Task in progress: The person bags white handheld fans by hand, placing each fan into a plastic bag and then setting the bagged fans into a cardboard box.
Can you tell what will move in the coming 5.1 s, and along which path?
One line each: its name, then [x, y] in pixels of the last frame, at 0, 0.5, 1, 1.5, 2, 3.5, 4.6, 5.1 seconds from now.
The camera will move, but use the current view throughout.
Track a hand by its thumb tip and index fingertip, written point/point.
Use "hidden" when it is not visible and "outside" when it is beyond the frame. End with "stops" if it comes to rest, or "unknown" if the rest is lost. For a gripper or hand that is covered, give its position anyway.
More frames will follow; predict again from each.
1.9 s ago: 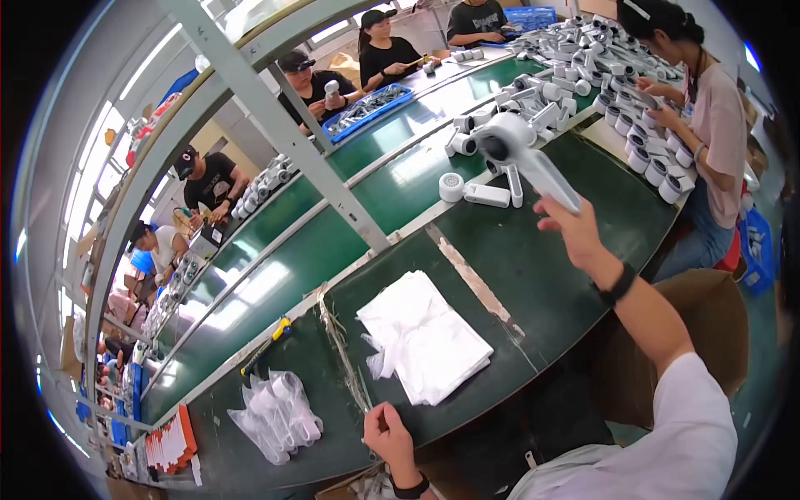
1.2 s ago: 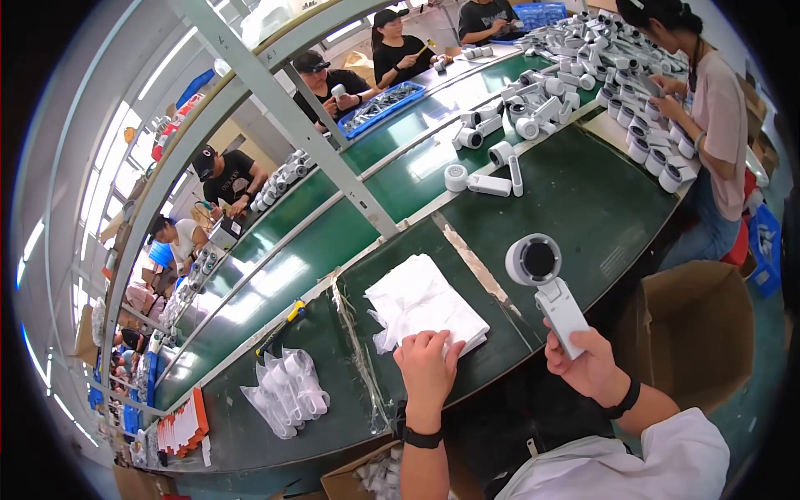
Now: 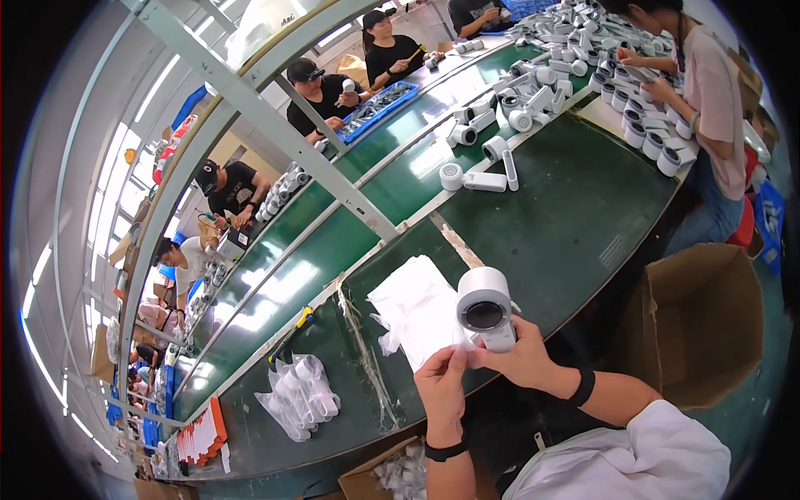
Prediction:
white handheld fan: [489, 312] [510, 299] [517, 369] [494, 353] [495, 313] [402, 363] [330, 381] [330, 378]
translucent plastic bag: [438, 330] [451, 345] [469, 333] [454, 339] [490, 317] [407, 365] [331, 380] [331, 378]
left hand: [458, 351]/[457, 345] [428, 348]/[432, 346] [465, 337]/[465, 333] [474, 353]/[472, 347] [497, 374]/[498, 366] [427, 404]/[424, 377] [336, 409]/[326, 405] [318, 426]/[311, 424]
right hand: [475, 353]/[480, 331] [494, 339]/[501, 322] [539, 377]/[518, 322] [508, 364]/[494, 331] [501, 336]/[503, 299] [500, 376]/[492, 371] [502, 351]/[503, 352] [503, 351]/[504, 352]

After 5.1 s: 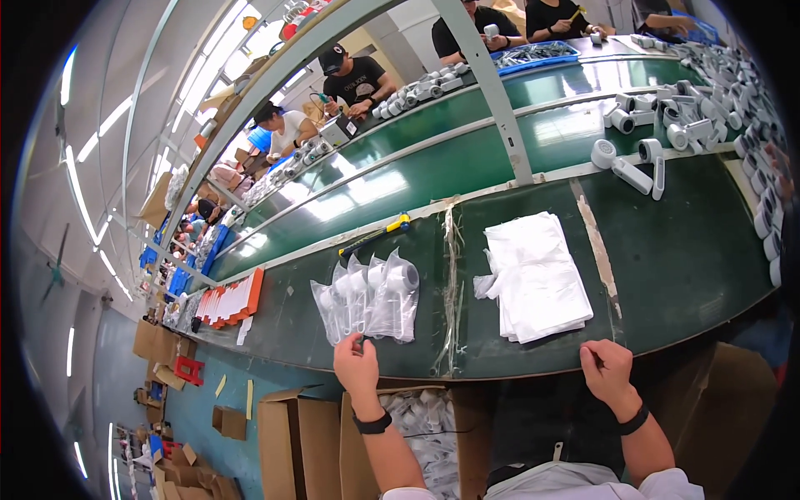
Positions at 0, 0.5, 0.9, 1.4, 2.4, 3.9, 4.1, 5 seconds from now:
white handheld fan: [400, 297] [400, 297] [389, 303] [392, 303] [391, 301] [372, 471] [394, 482] hidden
translucent plastic bag: [401, 297] [401, 297] [390, 306] [392, 305] [392, 303] [372, 471] [394, 482] hidden
bunch of bagged white fans: [354, 299] [357, 297] [361, 299] [363, 299] [368, 296] [358, 475] [384, 488] [400, 477]
left hand: [363, 340]/[356, 335] [400, 305]/[355, 286] [385, 318]/[349, 300] [388, 318]/[349, 303] [385, 315]/[354, 305] [380, 479]/[362, 490] [401, 488]/outside [405, 472]/[409, 482]
right hand: [585, 348]/[586, 349] [585, 349]/[586, 350] [582, 350]/[583, 351] [584, 349]/[585, 350] [585, 348]/[586, 349] [599, 340]/[599, 338] [609, 334]/[609, 333] [625, 327]/[624, 328]

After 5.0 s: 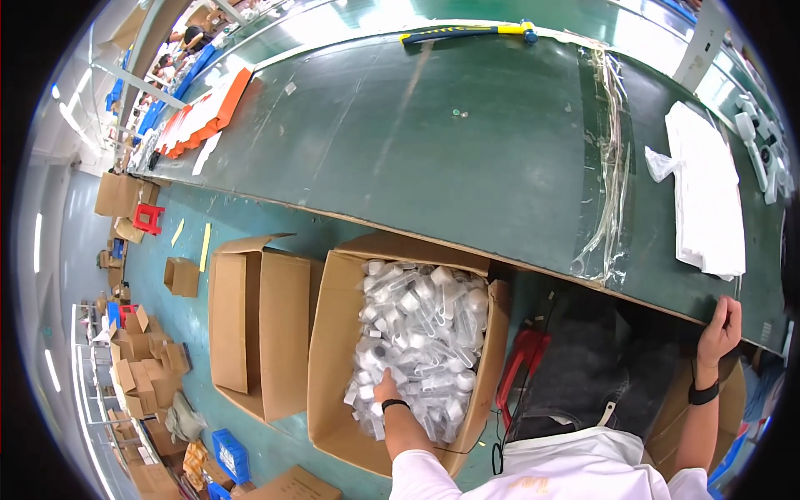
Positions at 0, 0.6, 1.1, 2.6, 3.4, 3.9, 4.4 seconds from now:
white handheld fan: [752, 147] [752, 147] [752, 147] [769, 281] [765, 267] [778, 292] [755, 326]
translucent plastic bag: hidden hidden [726, 199] [726, 199] [724, 242] [727, 261] [746, 262]
left hand: [380, 373]/[380, 384] [336, 338]/[333, 332] [593, 196]/[589, 189] [694, 235]/[692, 224] [717, 249]/[713, 245] [720, 249]/[711, 247] [729, 263]/[725, 256]
right hand: [720, 297]/[717, 297] [710, 299]/[707, 306] [760, 266]/[762, 257] [738, 310]/[745, 274] [725, 281]/[732, 267] [737, 313]/[746, 292] [722, 346]/[732, 278]

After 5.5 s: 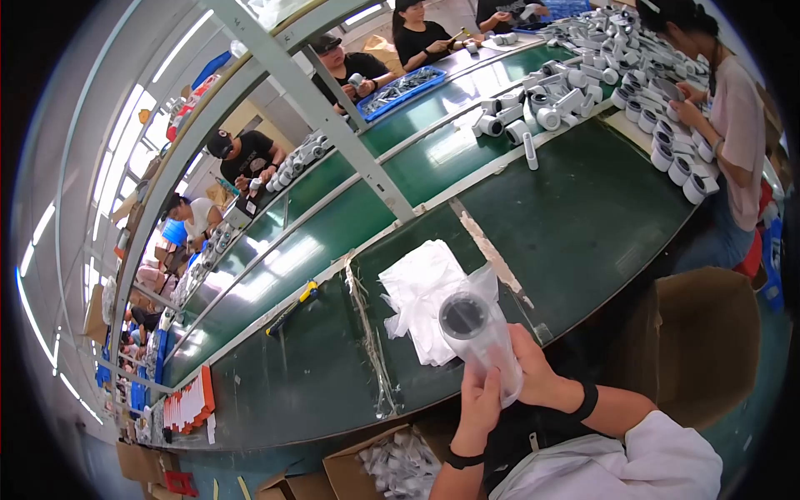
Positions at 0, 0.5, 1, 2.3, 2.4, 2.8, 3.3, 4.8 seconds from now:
white handheld fan: [478, 339] [375, 371] [316, 376] stops
translucent plastic bag: [480, 335] [383, 367] [319, 377] stops
white handheld fan: [525, 142] [525, 142] [525, 142] [511, 296] [491, 307] [501, 306] [530, 283] [492, 349]
translucent plastic bag: hidden hidden [441, 305] [442, 305] [431, 310] [438, 310] [461, 338] [457, 329]
left hand: [487, 366]/[476, 343] [398, 390]/[382, 376] [326, 390]/[307, 392] [463, 331]/[468, 332] [448, 338]/[457, 343] [444, 340]/[455, 345] [433, 341]/[443, 338] [482, 349]/[473, 331]
right hand: [488, 364]/[488, 335] [486, 364]/[486, 358] [521, 184]/[540, 162] [483, 343]/[492, 317] [471, 349]/[478, 325] [480, 347]/[482, 321] [498, 327]/[506, 309] [507, 365]/[495, 320]

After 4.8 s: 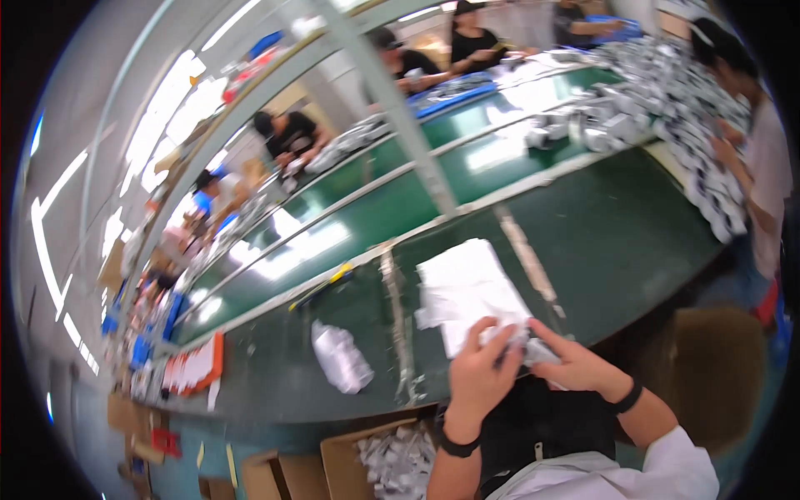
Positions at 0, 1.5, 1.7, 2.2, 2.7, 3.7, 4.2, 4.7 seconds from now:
white handheld fan: [528, 349] [517, 368] [512, 364] [514, 333] [494, 338] [354, 345] stops
translucent plastic bag: [492, 327] [492, 340] [492, 337] [510, 327] [493, 331] [356, 346] stops
left hand: [518, 348]/[512, 329] [507, 349]/[500, 328] [498, 344]/[484, 325] [527, 375]/[523, 372] [509, 361]/[503, 340] [373, 368]/[350, 363] [432, 358]/[419, 351] [432, 365]/[427, 364]
right hand: [535, 369]/[530, 323] [509, 365]/[505, 336] [506, 361]/[504, 335] [517, 331]/[519, 317] [516, 337]/[514, 326] [515, 357]/[516, 352] [543, 314]/[543, 305] [618, 163]/[627, 145]

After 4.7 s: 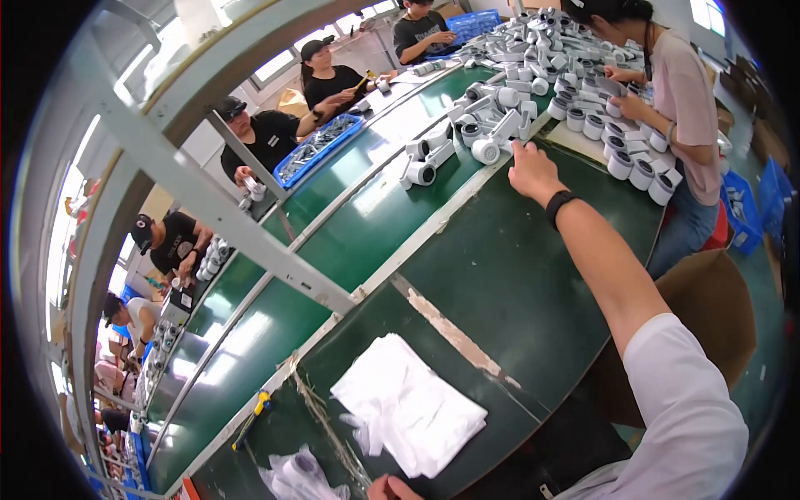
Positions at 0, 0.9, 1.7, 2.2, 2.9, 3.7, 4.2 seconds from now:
white handheld fan: [496, 139] [495, 153] [503, 252] [523, 408] [488, 397] [528, 465] [495, 450]
translucent plastic bag: hidden hidden [406, 406] [406, 406] [427, 424] [445, 423] [438, 431]
left hand: [393, 479]/[388, 478] [394, 489]/[391, 490] [407, 464]/[398, 460] [434, 420]/[426, 419] [420, 437]/[422, 429] [436, 433]/[437, 430] [440, 450]/[437, 446]
right hand: [511, 170]/[515, 145] [504, 160]/[490, 137] [511, 252]/[507, 226] [510, 416]/[506, 407] [468, 420]/[471, 396] [541, 456]/[505, 399] [501, 456]/[477, 430]

